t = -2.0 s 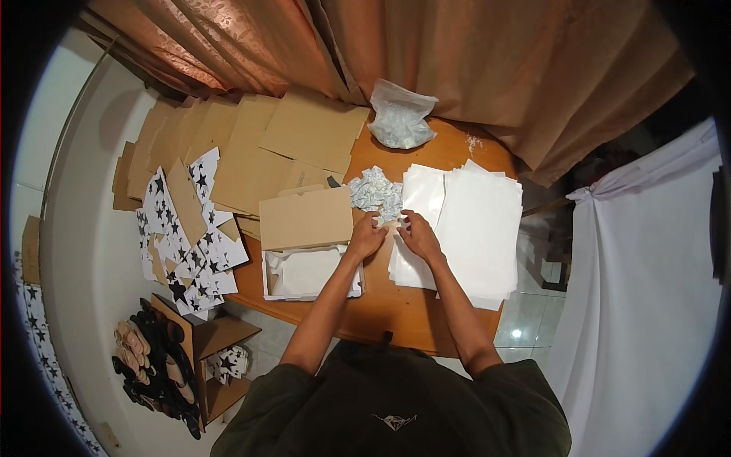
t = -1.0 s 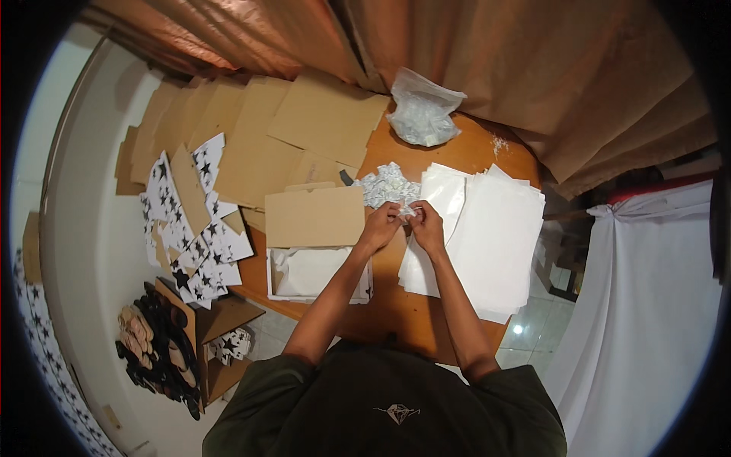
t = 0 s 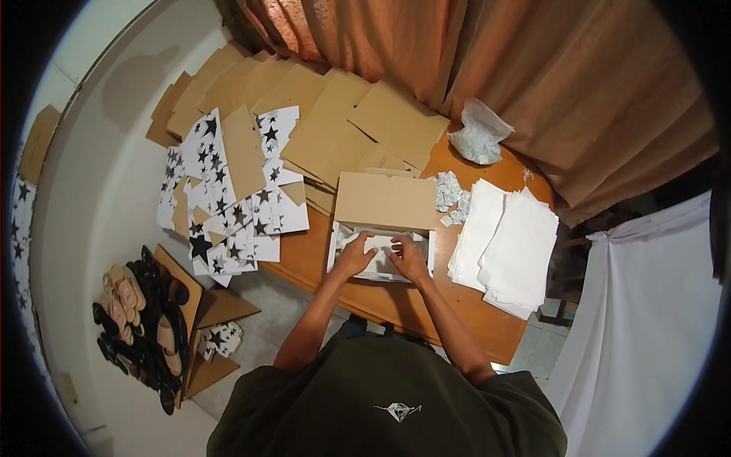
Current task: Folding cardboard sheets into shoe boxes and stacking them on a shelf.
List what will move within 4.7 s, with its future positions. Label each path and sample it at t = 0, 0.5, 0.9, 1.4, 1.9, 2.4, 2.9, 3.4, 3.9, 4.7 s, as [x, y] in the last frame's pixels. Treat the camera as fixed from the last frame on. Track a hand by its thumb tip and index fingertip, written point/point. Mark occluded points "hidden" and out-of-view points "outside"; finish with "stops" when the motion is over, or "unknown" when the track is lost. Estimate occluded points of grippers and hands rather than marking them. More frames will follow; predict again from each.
star-patterned shoe box: [384, 235] [384, 235] [380, 236] [382, 236] [381, 245] [383, 252] stops
left hand: [377, 250]/[371, 235] [380, 210]/[378, 195] [377, 177]/[379, 163] [378, 182]/[379, 171] [375, 214]/[374, 207] [366, 271]/[371, 258] [365, 273]/[371, 266] [370, 282]/[375, 270] stops
right hand: [390, 251]/[393, 241] [393, 219]/[401, 210] [400, 196]/[406, 172] [402, 186]/[407, 174] [407, 215]/[406, 211] [396, 275]/[399, 268] [395, 285]/[393, 275] [389, 287]/[389, 276] stops

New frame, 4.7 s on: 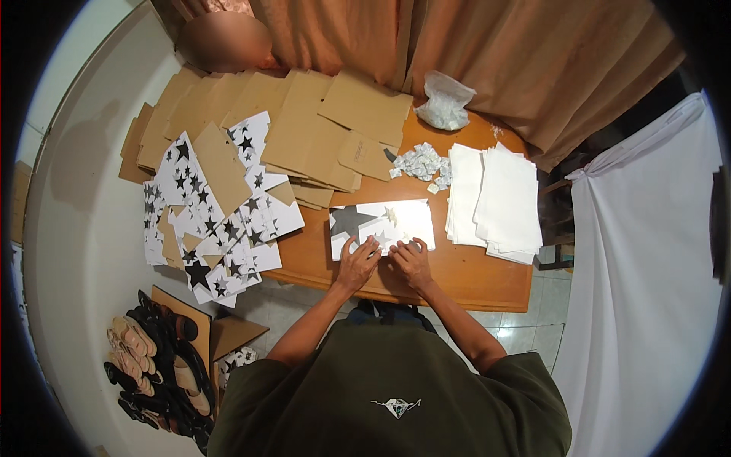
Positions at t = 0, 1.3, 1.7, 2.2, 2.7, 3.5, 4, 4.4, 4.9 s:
star-patterned shoe box: [382, 230] [377, 238] [368, 283] [311, 439] outside hidden hidden hidden hidden
left hand: [376, 259]/[379, 252] [413, 277]/[382, 274] [387, 318]/[362, 316] [346, 447]/outside outside unknown
right hand: [393, 263]/[391, 254] [428, 240]/[418, 218] [414, 278]/[396, 252] [359, 414]/[327, 412] outside unknown

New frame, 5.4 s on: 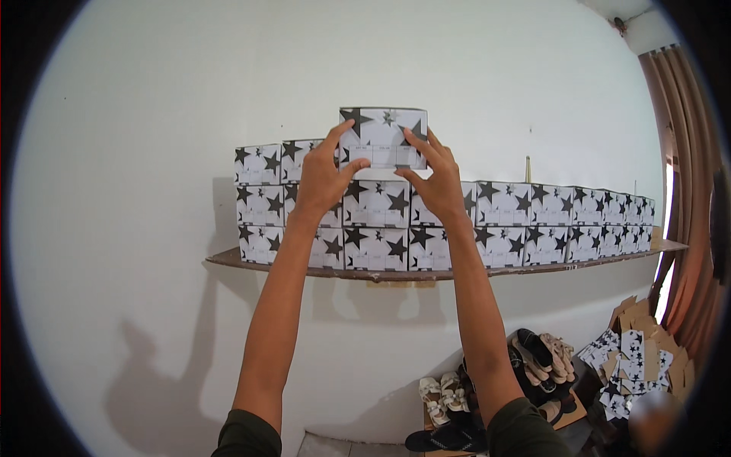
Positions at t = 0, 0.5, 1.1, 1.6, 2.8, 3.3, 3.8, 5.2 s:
star-patterned shoe box: [384, 138] [378, 143] [375, 154] [371, 156] [379, 155] [379, 156] [375, 155] hidden
left hand: [369, 163]/[351, 123] [367, 166]/[350, 130] [363, 177]/[349, 148] [371, 201]/[362, 175] [380, 212]/[361, 174] unknown
right hand: [398, 174]/[407, 130] [394, 176]/[401, 135] [387, 186]/[394, 149] [382, 197]/[386, 176] [384, 200]/[392, 176] [387, 200]/[394, 176] [423, 303]/[444, 270] [646, 417]/[654, 407]

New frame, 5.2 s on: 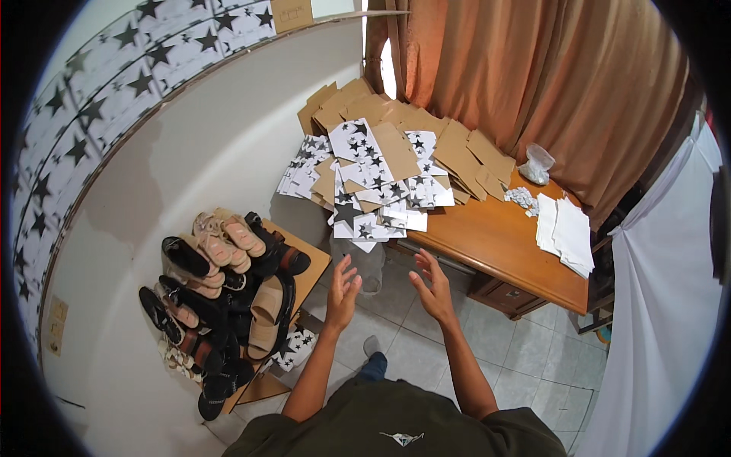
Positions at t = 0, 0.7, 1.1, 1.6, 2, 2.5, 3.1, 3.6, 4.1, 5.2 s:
star-patterned folding cardboard box: [372, 153] [372, 153] [372, 153] [371, 151] [374, 129] [385, 101] [442, 106] [527, 138] [559, 198] [529, 210]
left hand: [358, 277]/[347, 256] [367, 194]/[357, 186] [374, 196]/[367, 181] [379, 201]/[373, 183] [373, 155]/[374, 145] [367, 104]/[364, 106] [431, 104]/[432, 103] [519, 159]/[511, 132] [548, 228]/[543, 188] [506, 190]/[505, 189]
right hand: [411, 273]/[422, 248] [394, 191]/[398, 177] [389, 195]/[384, 179] [389, 194]/[384, 185] [389, 155]/[387, 143] [399, 148]/[409, 126] [436, 159]/[447, 137] [525, 180]/[529, 172] [560, 206]/[558, 207] [541, 223]/[544, 215]

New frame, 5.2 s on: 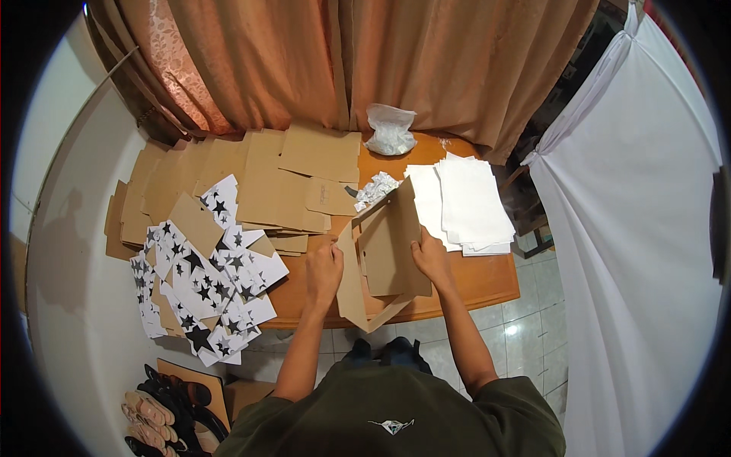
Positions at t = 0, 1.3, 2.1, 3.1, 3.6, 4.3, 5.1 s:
star-patterned folding cardboard box: [383, 254] [385, 256] [383, 253] [372, 261] stops
left hand: [335, 246]/[335, 240] [347, 228]/[343, 218] [380, 253]/[359, 232] [371, 269]/[346, 237] [366, 268]/[341, 240] [365, 265]/[343, 238] [354, 251]/[328, 227]
right hand: [413, 245]/[417, 227] [405, 269]/[410, 235] [390, 266]/[402, 240] [377, 298]/[389, 248] [376, 302]/[388, 248] [385, 296]/[391, 245] [381, 298]/[384, 248]

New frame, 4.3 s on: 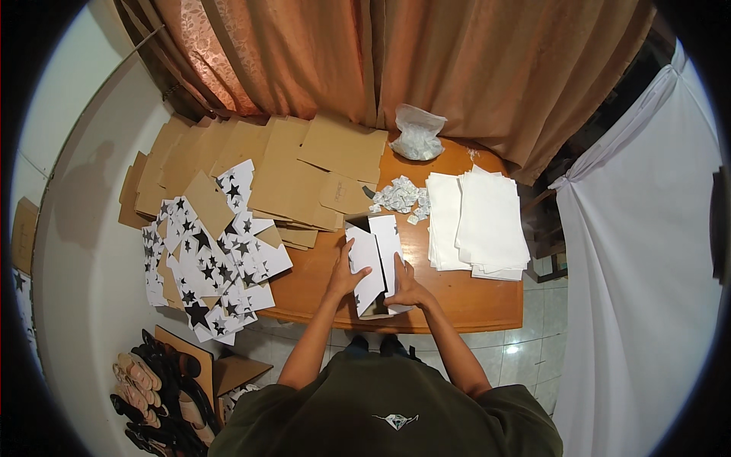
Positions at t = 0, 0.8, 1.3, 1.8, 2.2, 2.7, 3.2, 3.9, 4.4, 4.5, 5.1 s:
left hand: [370, 270]/[352, 239] [360, 254]/[338, 226] [345, 235]/[349, 224] [348, 264]/[349, 248] [356, 272]/[351, 255] [377, 268]/[372, 256] [396, 264]/[400, 253] [394, 262]/[402, 249] [394, 266]/[401, 253] [396, 268]/[401, 254] [354, 291]/[346, 276]
right hand: [384, 304]/[400, 253] [380, 306]/[391, 256] [400, 292]/[403, 244] [430, 267]/[436, 264] [397, 294]/[415, 263] [403, 298]/[410, 267] [406, 296]/[411, 268] [412, 290]/[413, 270] [405, 291]/[410, 268] [404, 293]/[408, 270] [402, 297]/[407, 284]

